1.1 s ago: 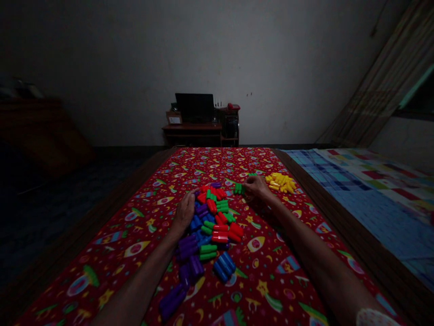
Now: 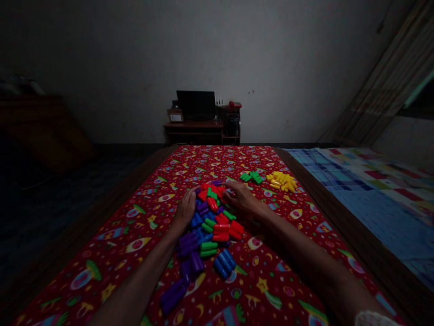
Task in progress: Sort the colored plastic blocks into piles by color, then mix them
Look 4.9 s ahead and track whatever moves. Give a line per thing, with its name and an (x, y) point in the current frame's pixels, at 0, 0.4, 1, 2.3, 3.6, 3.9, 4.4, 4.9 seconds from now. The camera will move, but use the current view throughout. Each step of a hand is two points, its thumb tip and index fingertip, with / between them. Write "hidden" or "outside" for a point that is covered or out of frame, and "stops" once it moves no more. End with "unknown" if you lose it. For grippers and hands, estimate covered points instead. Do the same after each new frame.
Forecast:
green plastic block: (212, 194) (214, 190) (219, 190) (249, 176) hidden hidden hidden hidden
green plastic block: (208, 225) (208, 225) (208, 225) (208, 225) (209, 224) (246, 180) hidden hidden
green plastic block: (229, 216) (229, 216) (229, 216) (229, 216) (229, 216) (229, 216) (218, 221) hidden
red plastic block: (221, 233) (221, 233) (221, 233) (221, 233) (221, 233) (221, 233) (233, 246) (248, 252)
left hand: (194, 192)/(200, 188) (202, 195)/(208, 190) stops
right hand: (225, 193)/(219, 186) (217, 197)/(211, 197) (224, 190)/(217, 185) (247, 177)/(245, 172) (210, 223)/(218, 222) (241, 178)/(246, 182) (220, 224)/(225, 217) (237, 183)/(237, 187)

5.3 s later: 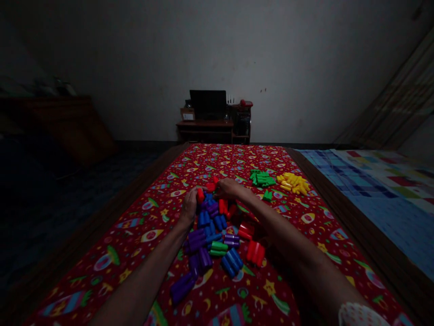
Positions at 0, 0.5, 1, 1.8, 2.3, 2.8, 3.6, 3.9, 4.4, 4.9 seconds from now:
green plastic block: (218, 249) (218, 249) (218, 249) (250, 178) (253, 179) (253, 179) hidden hidden hidden hidden
left hand: (196, 190)/(207, 191) (199, 189)/(206, 190) (199, 188)/(204, 186) (201, 188)/(204, 186) (202, 188)/(204, 185) (202, 188)/(205, 186) (203, 189)/(205, 187) (203, 189)/(206, 187) (203, 189)/(206, 186) (198, 187)/(200, 179)
right hand: (216, 195)/(218, 192) (235, 179)/(237, 182) (220, 231)/(221, 229) (250, 179)/(244, 175) (266, 175)/(267, 180) (267, 176)/(266, 171) (244, 179)/(248, 173) (248, 178)/(249, 172) (250, 181)/(253, 171) (213, 178)/(215, 189)

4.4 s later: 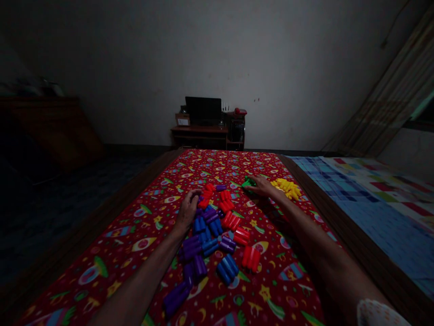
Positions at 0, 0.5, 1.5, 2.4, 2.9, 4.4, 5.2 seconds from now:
red plastic block: (251, 258) (251, 258) (253, 265) (301, 213) (302, 213) hidden hidden
red plastic block: hidden hidden hidden (253, 236) (257, 233) (298, 213) (304, 213)
long purple plastic block: (176, 299) (176, 299) hidden (186, 256) (174, 298) stops
purple plastic block: (227, 244) (227, 244) (236, 252) hidden hidden hidden (232, 243)
left hand: (199, 195)/(201, 192) (193, 193)/(195, 185) (223, 239)/(231, 220) (235, 273)/(242, 254) (233, 271)/(241, 253) (227, 261)/(239, 242) (192, 223)/(197, 213)
right hand: (245, 187)/(247, 177) (209, 184)/(210, 195) (248, 261)/(243, 236) (297, 215)/(294, 208) (262, 238)/(258, 230) (292, 208)/(290, 210) (269, 222)/(264, 213)

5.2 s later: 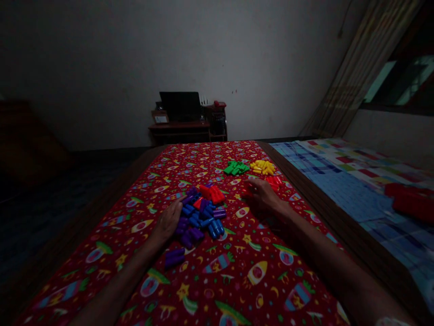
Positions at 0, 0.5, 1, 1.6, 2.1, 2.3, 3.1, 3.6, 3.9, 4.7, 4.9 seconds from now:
red plastic block: (217, 195) (217, 195) (218, 192) (273, 178) (276, 180) (276, 180) hidden hidden hidden hidden hidden
red plastic block: (205, 191) (205, 191) (205, 191) (205, 191) (205, 191) (205, 191) (261, 186) (269, 184) (269, 184) hidden hidden
right hand: (248, 193)/(244, 187) (262, 178)/(258, 180) (226, 195)/(225, 195) (275, 173)/(275, 176) (246, 176)/(244, 180) (216, 193)/(212, 189) (262, 186)/(260, 181) (286, 182)/(284, 180) (289, 181)/(285, 181) (252, 181)/(247, 178) (218, 193)/(213, 185)

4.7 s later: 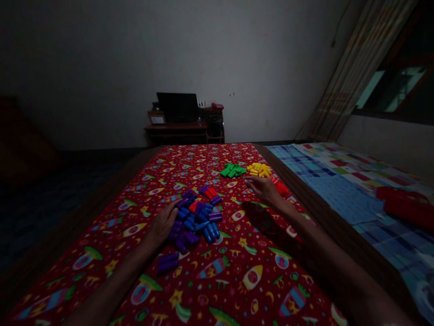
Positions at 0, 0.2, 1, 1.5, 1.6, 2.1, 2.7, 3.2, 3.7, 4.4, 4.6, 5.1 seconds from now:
red plastic block: (211, 193) (211, 193) (268, 185) (270, 184) hidden hidden hidden hidden hidden hidden hidden hidden
red plastic block: (193, 206) (193, 206) (193, 206) (193, 206) (193, 206) (199, 201) (274, 184) hidden hidden hidden hidden hidden
left hand: (177, 209)/(182, 201) (177, 208)/(181, 200) (177, 208)/(183, 200) (177, 209)/(182, 201) (177, 209)/(182, 201) (177, 209)/(182, 201) (176, 209)/(182, 201) (176, 209)/(181, 201) (176, 209)/(182, 201) (176, 209)/(182, 203) (176, 209)/(181, 201) (202, 233)/(203, 205)
right hand: (249, 184)/(243, 181) (214, 196)/(209, 188) (274, 192)/(268, 189) (220, 198)/(217, 197) (203, 202)/(197, 198) (204, 202)/(199, 200) (279, 183)/(277, 181) (253, 199)/(248, 200) (293, 207)/(292, 204) (290, 184)/(284, 183) (265, 188)/(260, 192) (203, 241)/(197, 214)

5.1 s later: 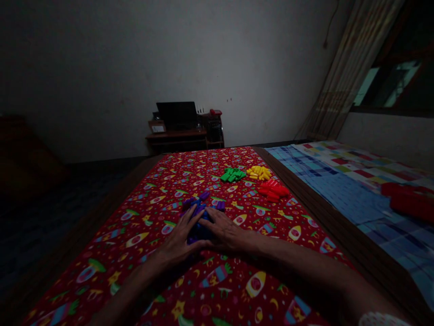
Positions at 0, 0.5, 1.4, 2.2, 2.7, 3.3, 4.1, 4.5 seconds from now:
purple plastic block: hidden hidden hidden hidden (201, 200) (204, 201) (237, 196) (236, 197)
left hand: (204, 240)/(204, 212) (197, 246)/(206, 227) (225, 215)/(227, 207) (198, 218)/(203, 212) (167, 208)/(173, 204) (170, 207)/(176, 204) (182, 206)/(182, 201) (178, 207)/(182, 207)
right hand: (205, 248)/(198, 221) (218, 218)/(212, 204) (227, 198)/(220, 197) (223, 217)/(219, 216) (224, 202)/(219, 199) (207, 195)/(207, 192) (243, 187)/(244, 192) (211, 195)/(207, 194)

